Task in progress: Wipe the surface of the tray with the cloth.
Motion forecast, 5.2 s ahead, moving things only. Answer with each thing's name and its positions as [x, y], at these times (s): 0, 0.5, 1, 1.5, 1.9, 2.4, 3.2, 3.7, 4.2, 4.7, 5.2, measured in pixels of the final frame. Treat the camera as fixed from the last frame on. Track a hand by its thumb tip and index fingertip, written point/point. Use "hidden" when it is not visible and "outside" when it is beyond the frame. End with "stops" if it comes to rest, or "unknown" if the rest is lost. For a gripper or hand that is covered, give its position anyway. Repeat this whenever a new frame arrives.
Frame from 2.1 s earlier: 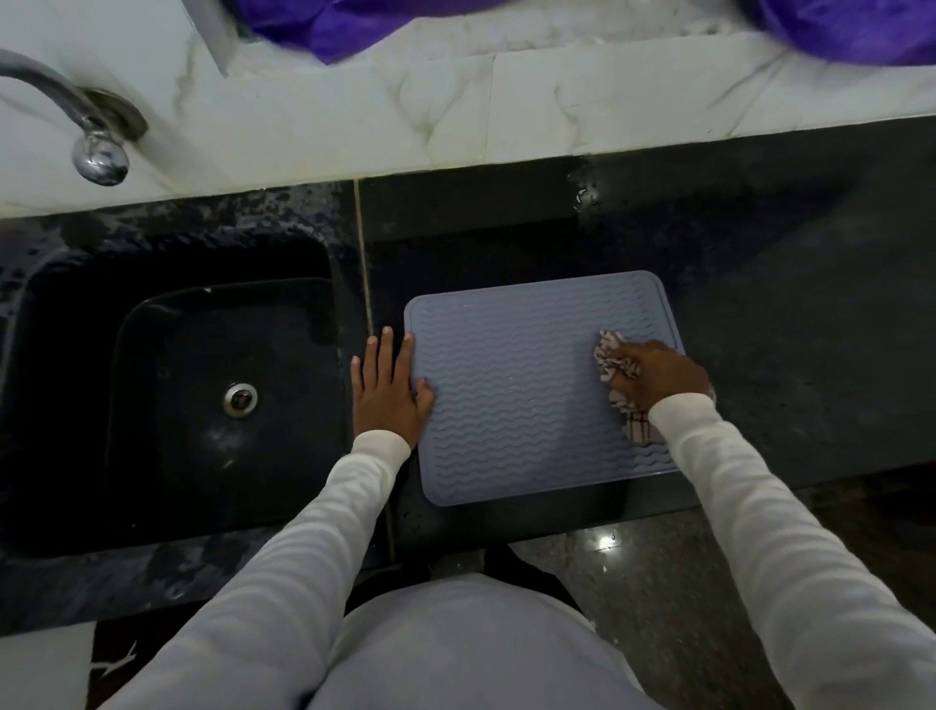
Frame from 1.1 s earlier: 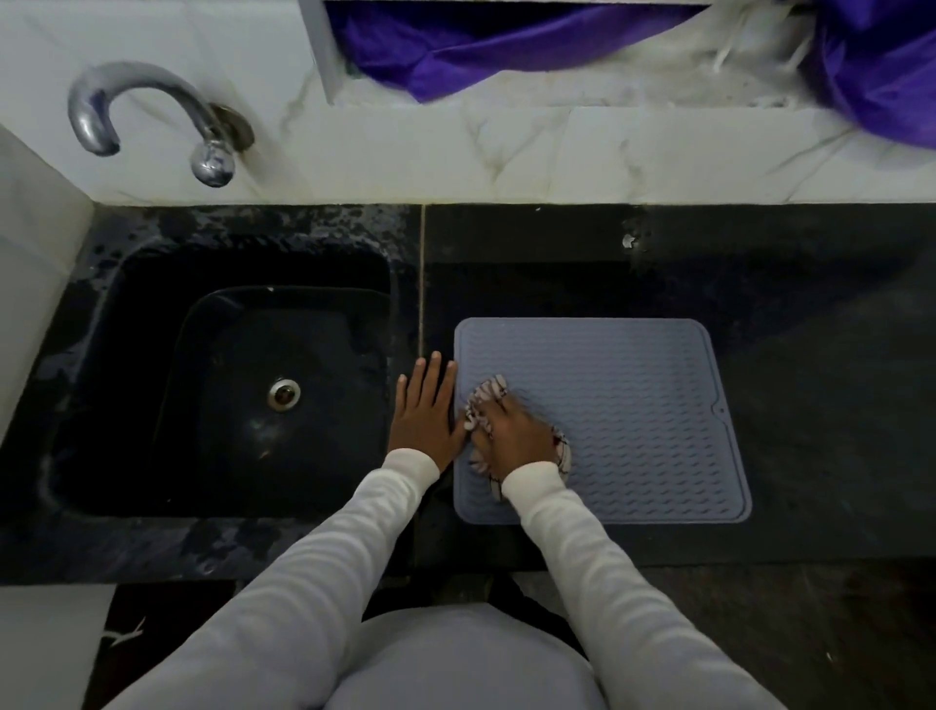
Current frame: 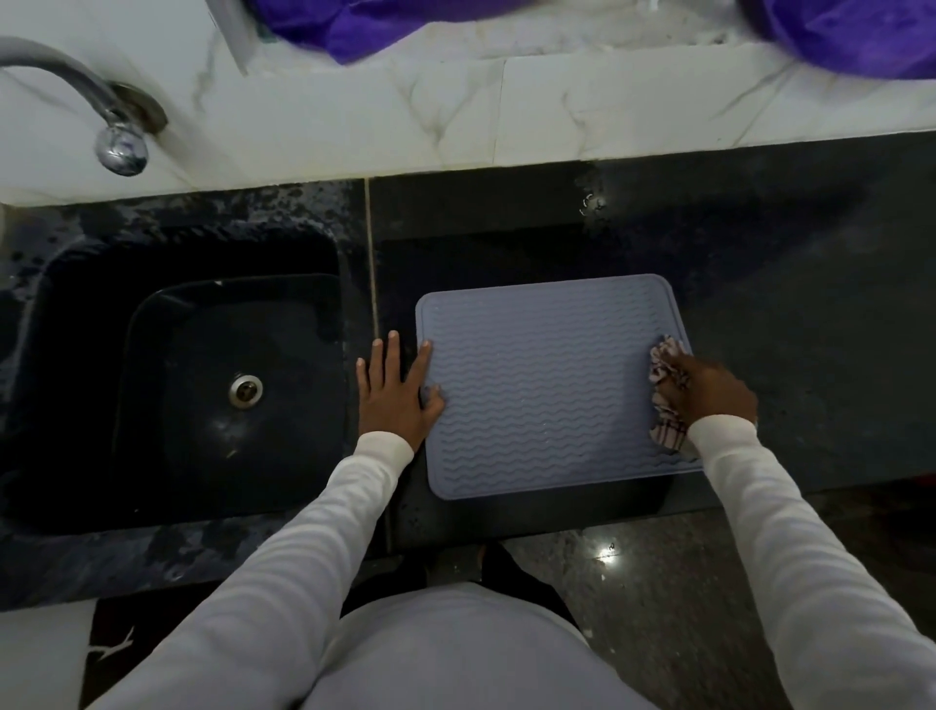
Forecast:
checkered cloth: [671, 395] [669, 387] [509, 402] [484, 416] [599, 408] [686, 401] [457, 430] [518, 425] [603, 415] [676, 407] [682, 407]
left hand: [437, 388]/[423, 342] [429, 389]/[412, 343] [428, 385]/[416, 341] [421, 384]/[413, 346] [422, 384]/[413, 346] [424, 385]/[414, 346] [415, 403]/[412, 363] [419, 404]/[418, 364] stops
right hand: [657, 380]/[663, 357] [655, 372]/[661, 350] [500, 383]/[499, 356] [475, 415]/[470, 391] [591, 399]/[591, 368] [671, 374]/[683, 356] [450, 450]/[443, 426] [505, 421]/[504, 390] [592, 400]/[591, 371] [662, 382]/[669, 368] [668, 381]/[677, 362]

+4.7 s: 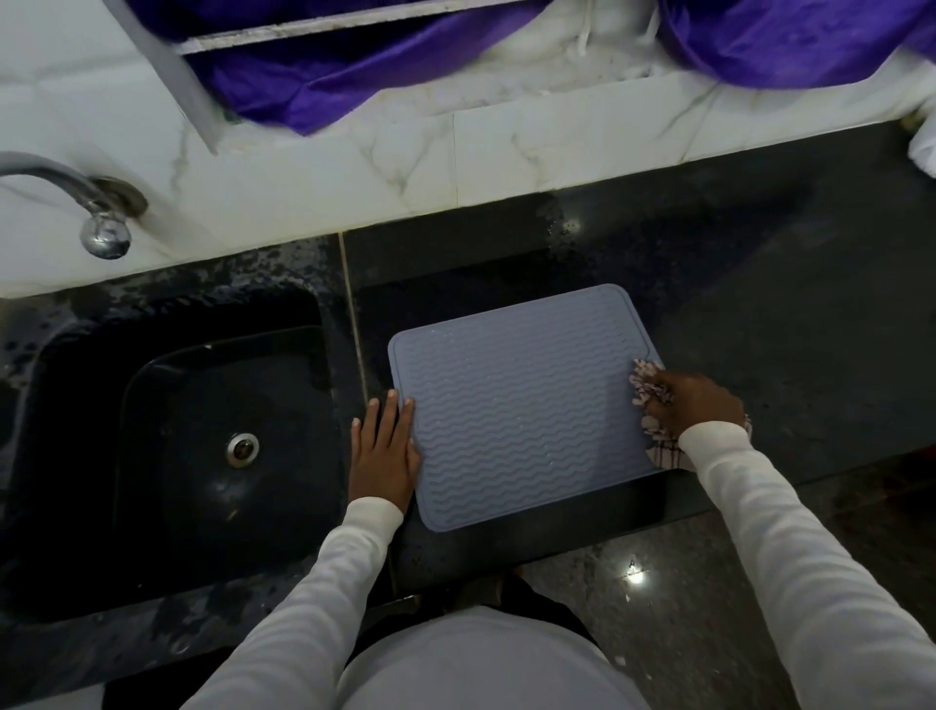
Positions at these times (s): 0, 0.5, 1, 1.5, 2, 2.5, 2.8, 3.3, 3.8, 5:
checkered cloth: [660, 413] [665, 412] [458, 450] [576, 428] [679, 408] [503, 450] [459, 466] [610, 433] [672, 420] [634, 433]
right hand: [643, 390]/[648, 376] [648, 389]/[654, 369] [438, 456]/[444, 427] [555, 411]/[558, 390] [650, 380]/[667, 370] [490, 438]/[487, 407] [453, 464]/[444, 439] [598, 422]/[592, 399] [650, 395]/[658, 380] [621, 425]/[620, 404]

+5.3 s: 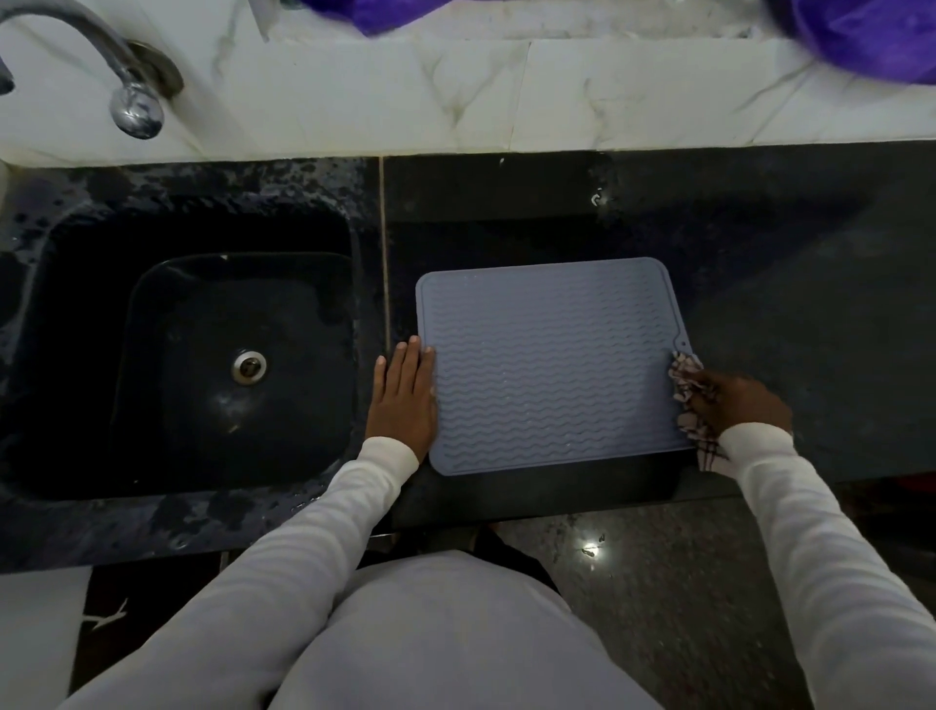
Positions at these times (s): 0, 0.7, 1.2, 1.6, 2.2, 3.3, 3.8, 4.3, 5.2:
checkered cloth: [696, 410] [466, 419] [563, 420] [672, 409] [556, 424] [656, 417] [711, 418] [464, 442] [620, 429]
left hand: [429, 386]/[424, 349] [445, 403]/[426, 350] [432, 388]/[425, 349] [434, 387]/[427, 349] [434, 385]/[426, 348] [432, 396]/[425, 358] stops
right hand: [678, 383]/[689, 378] [453, 422]/[451, 390] [552, 413]/[552, 388] [653, 396]/[667, 379] [544, 401]/[548, 378] [637, 401]/[643, 384] [695, 398]/[708, 387] [455, 450]/[453, 424] [605, 421]/[611, 401]

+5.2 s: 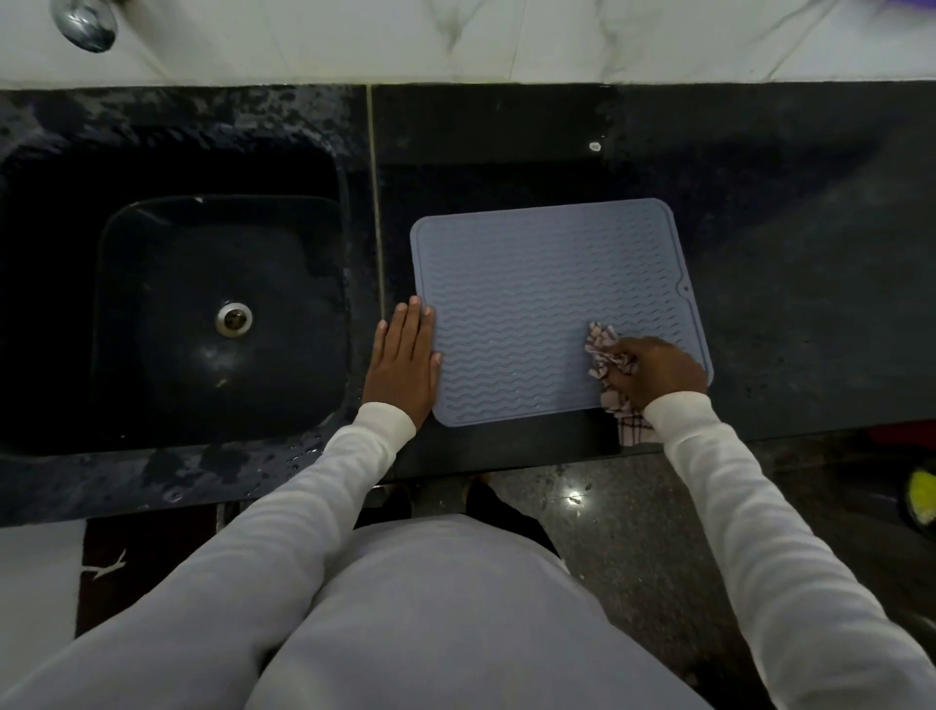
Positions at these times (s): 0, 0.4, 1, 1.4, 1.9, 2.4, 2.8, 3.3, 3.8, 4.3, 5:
checkered cloth: [619, 381] [688, 371] [583, 378] [486, 405] [615, 395] [699, 383] [656, 361] [493, 399] [633, 394] [708, 385] [500, 389]
right hand: [604, 373]/[611, 352] [671, 361]/[683, 341] [572, 365]/[572, 337] [484, 411]/[475, 370] [603, 381]/[607, 353] [697, 358]/[709, 346] [659, 334]/[666, 320] [492, 413]/[489, 381] [630, 389]/[633, 358] [700, 380]/[704, 351] [499, 394]/[495, 372]

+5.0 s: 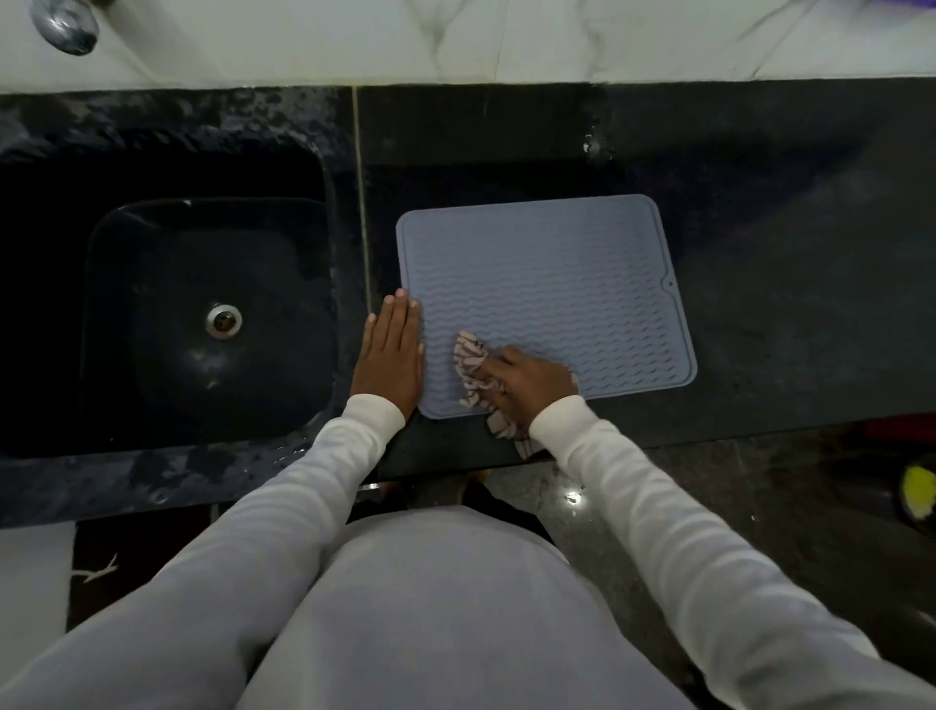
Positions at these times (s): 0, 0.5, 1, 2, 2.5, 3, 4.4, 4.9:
checkered cloth: [487, 386] [645, 375] [647, 352] [621, 363] [682, 363] [456, 385] [506, 350] [578, 348]
right hand: [486, 392]/[482, 370] [632, 371]/[629, 342] [643, 344]/[647, 327] [616, 362]/[616, 333] [673, 349]/[681, 330] [461, 430]/[449, 393] [497, 344]/[497, 314] [589, 355]/[583, 327]

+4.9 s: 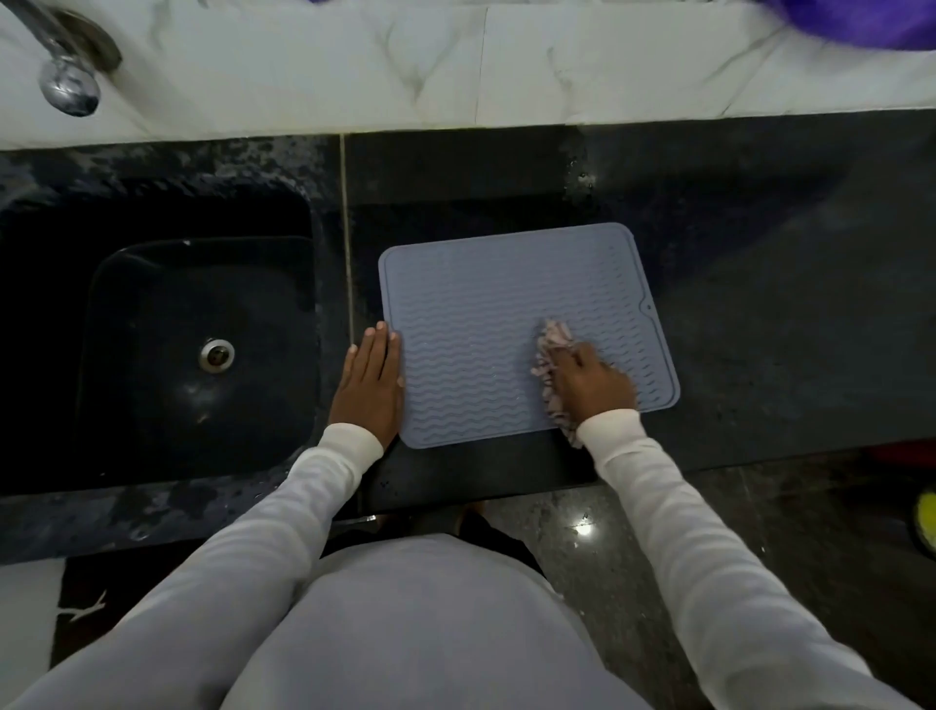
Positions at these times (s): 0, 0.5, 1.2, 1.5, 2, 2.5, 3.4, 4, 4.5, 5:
checkered cloth: [559, 379] [612, 359] [416, 270] [472, 276] [485, 263] [465, 270] [426, 280] [582, 268] [427, 305] [563, 289]
left hand: [397, 374]/[390, 335] [398, 375]/[390, 336] [392, 287]/[383, 249] [384, 289]/[384, 245] [388, 291]/[386, 248] [385, 284]/[384, 247] [385, 281]/[383, 250] [387, 281]/[384, 248] [397, 300]/[389, 256] [390, 295]/[392, 255]
right hand: [570, 385]/[563, 358] [615, 335]/[625, 321] [411, 258]/[413, 244] [473, 257]/[474, 238] [476, 238]/[485, 221] [472, 254]/[470, 229] [435, 285]/[425, 251] [601, 250]/[608, 231] [405, 325]/[410, 294] [585, 278]/[583, 248]

